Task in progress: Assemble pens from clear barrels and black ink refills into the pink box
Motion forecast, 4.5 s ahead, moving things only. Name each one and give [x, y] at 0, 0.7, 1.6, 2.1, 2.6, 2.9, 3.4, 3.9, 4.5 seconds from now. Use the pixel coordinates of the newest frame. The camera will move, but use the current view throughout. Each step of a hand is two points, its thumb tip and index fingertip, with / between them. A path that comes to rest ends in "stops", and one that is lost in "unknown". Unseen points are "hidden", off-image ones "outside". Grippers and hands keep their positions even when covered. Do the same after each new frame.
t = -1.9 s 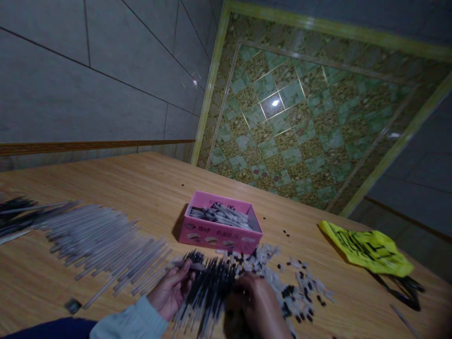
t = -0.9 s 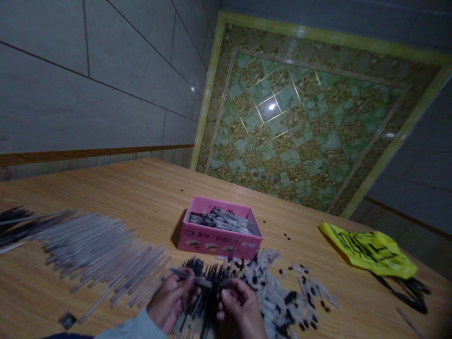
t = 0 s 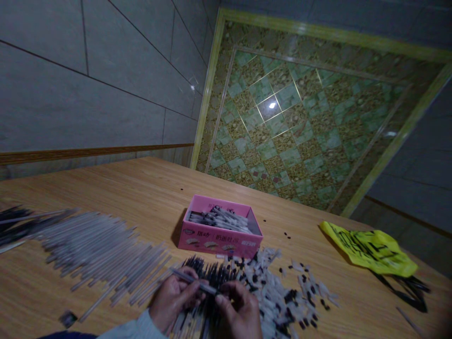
clear pen barrel: [194, 282] [194, 281] [193, 277] [198, 278] [202, 280] [206, 286] [204, 279] [210, 284] [212, 287]
translucent pen cap: hidden hidden hidden hidden [243, 272] [236, 275] [226, 268] [224, 275] [230, 281]
left hand: [203, 281]/[195, 280] [203, 282]/[196, 279] [199, 277]/[201, 272] [196, 276]/[203, 275] [201, 279]/[203, 276] [202, 287]/[208, 284] [199, 279]/[202, 276] [204, 285]/[208, 288] [206, 287]/[208, 288]
right hand: [219, 295]/[220, 296] [218, 294]/[218, 302] [225, 284]/[222, 306] [251, 288]/[244, 284] [243, 272]/[244, 266] [239, 276]/[241, 270] [234, 282]/[232, 268] [215, 300]/[214, 294] [237, 279]/[238, 273]

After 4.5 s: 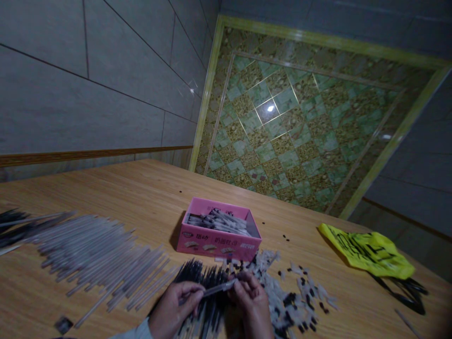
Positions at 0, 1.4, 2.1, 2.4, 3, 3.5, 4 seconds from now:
clear pen barrel: [210, 291] [208, 297] [211, 296] [212, 296] [211, 272] [236, 221] hidden
translucent pen cap: [229, 284] [225, 294] [225, 293] [226, 293] [235, 273] [248, 225] hidden
left hand: [204, 290]/[206, 292] [200, 302]/[206, 304] [202, 293]/[200, 313] [201, 294]/[201, 313] [186, 274]/[191, 257] [165, 277]/[164, 280] [160, 287]/[166, 282]
right hand: [236, 282]/[237, 276] [226, 293]/[223, 292] [230, 294]/[222, 288] [227, 292]/[221, 292] [240, 271]/[238, 265] [248, 222]/[250, 216] [210, 331]/[202, 326]

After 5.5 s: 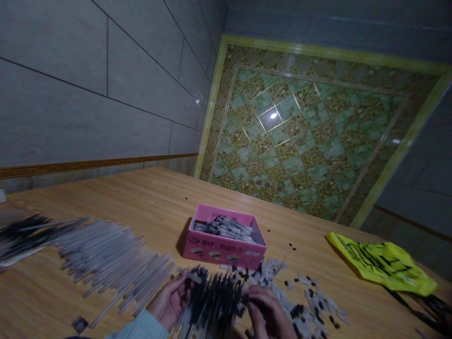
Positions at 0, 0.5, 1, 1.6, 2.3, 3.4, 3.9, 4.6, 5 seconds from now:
clear pen barrel: [188, 275] [192, 278] [196, 276] [195, 283] [199, 287] [206, 293] stops
black ink refill: [239, 294] [234, 298] [229, 280] hidden hidden hidden hidden hidden hidden
left hand: [189, 275]/[188, 271] [195, 279]/[190, 273] [195, 279]/[195, 274] [193, 283]/[199, 280] [202, 285]/[203, 288] [209, 289]/[203, 289] [211, 291]/[203, 290] [209, 289]/[203, 290] [208, 289]/[203, 291]
right hand: [251, 303]/[248, 301] [251, 308]/[249, 305] [242, 296]/[238, 286] [256, 315]/[248, 311] [238, 297]/[238, 298] [235, 304]/[233, 303] [235, 304]/[233, 305] [233, 300]/[232, 318] [231, 303]/[231, 315]

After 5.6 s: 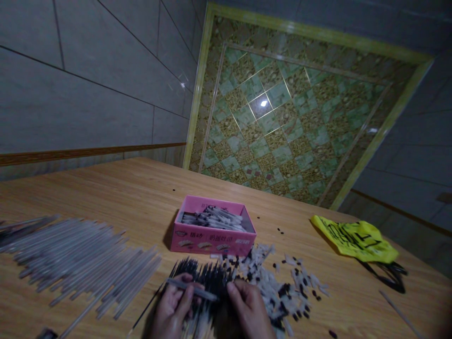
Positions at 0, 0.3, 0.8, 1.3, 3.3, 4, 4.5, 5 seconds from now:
clear pen barrel: [191, 289] [187, 292] [197, 289] [209, 297] [211, 305] [232, 217] hidden hidden
translucent pen cap: hidden hidden [239, 276] [237, 276] [227, 294] [242, 222] hidden hidden
left hand: [195, 283]/[189, 276] [190, 281]/[194, 272] [201, 286]/[204, 281] [211, 294]/[211, 296] [211, 305]/[216, 307] [157, 286]/[155, 266] [162, 285]/[167, 280] [177, 272]/[184, 263]
right hand: [230, 282]/[230, 303] [271, 290]/[263, 289] [237, 279]/[235, 270] [241, 272]/[238, 272] [231, 280]/[233, 298] [244, 222]/[247, 217] [228, 282]/[223, 275] [223, 310]/[214, 312]

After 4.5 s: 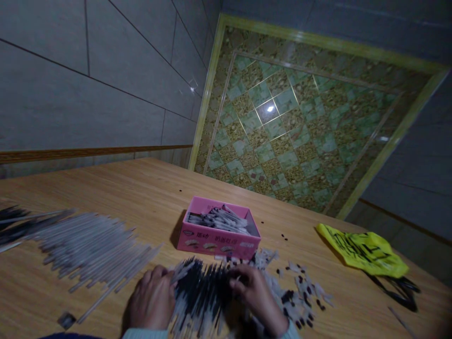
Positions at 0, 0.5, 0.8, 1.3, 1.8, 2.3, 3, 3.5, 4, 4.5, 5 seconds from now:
clear pen barrel: hidden hidden [181, 268] [189, 277] [191, 274] [194, 278] [199, 280] [196, 278] [199, 280] stops
black ink refill: hidden hidden hidden hidden [236, 277] [235, 285] [220, 276] hidden hidden hidden hidden
left hand: [170, 281]/[174, 277] [185, 269]/[191, 261] [190, 268]/[194, 266] [192, 275]/[195, 266] [190, 277]/[190, 269] [194, 281]/[194, 276] [194, 285]/[192, 279] [193, 281]/[191, 277] [199, 283]/[195, 278] stops
right hand: [233, 282]/[228, 276] [227, 310]/[218, 311] [223, 314]/[218, 316] [221, 315]/[218, 317] [243, 279]/[242, 277] [239, 288]/[239, 286] [233, 300]/[228, 293] [249, 312]/[243, 309] [227, 293]/[228, 287] [234, 288]/[226, 280] [226, 289]/[228, 286]

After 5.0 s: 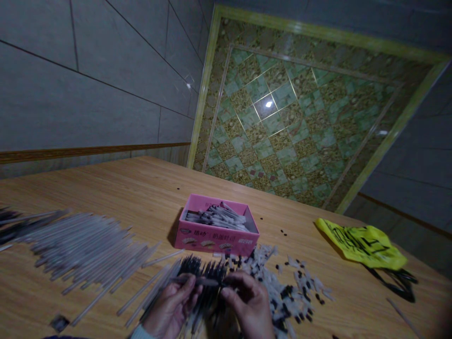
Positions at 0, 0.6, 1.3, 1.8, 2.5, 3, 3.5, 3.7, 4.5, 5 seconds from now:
clear pen barrel: [196, 281] [197, 282] [194, 285] [193, 285] [193, 284] [194, 276] [193, 284] [199, 282] [213, 292] [212, 298]
translucent pen cap: hidden hidden hidden hidden hidden hidden [237, 295] [242, 271] [231, 280] [228, 291]
left hand: [200, 282]/[193, 278] [202, 281]/[194, 279] [203, 283]/[195, 282] [201, 280]/[191, 280] [201, 280]/[194, 279] [197, 274]/[201, 271] [198, 278]/[201, 279] [200, 280]/[203, 284] [207, 288]/[209, 304] [212, 299]/[211, 316]
right hand: [223, 288]/[225, 284] [223, 291]/[221, 289] [222, 282]/[224, 307] [222, 285]/[222, 308] [221, 284]/[220, 315] [259, 293]/[248, 287] [242, 296]/[238, 292] [240, 271]/[240, 259] [229, 284]/[229, 273] [231, 289]/[231, 301]

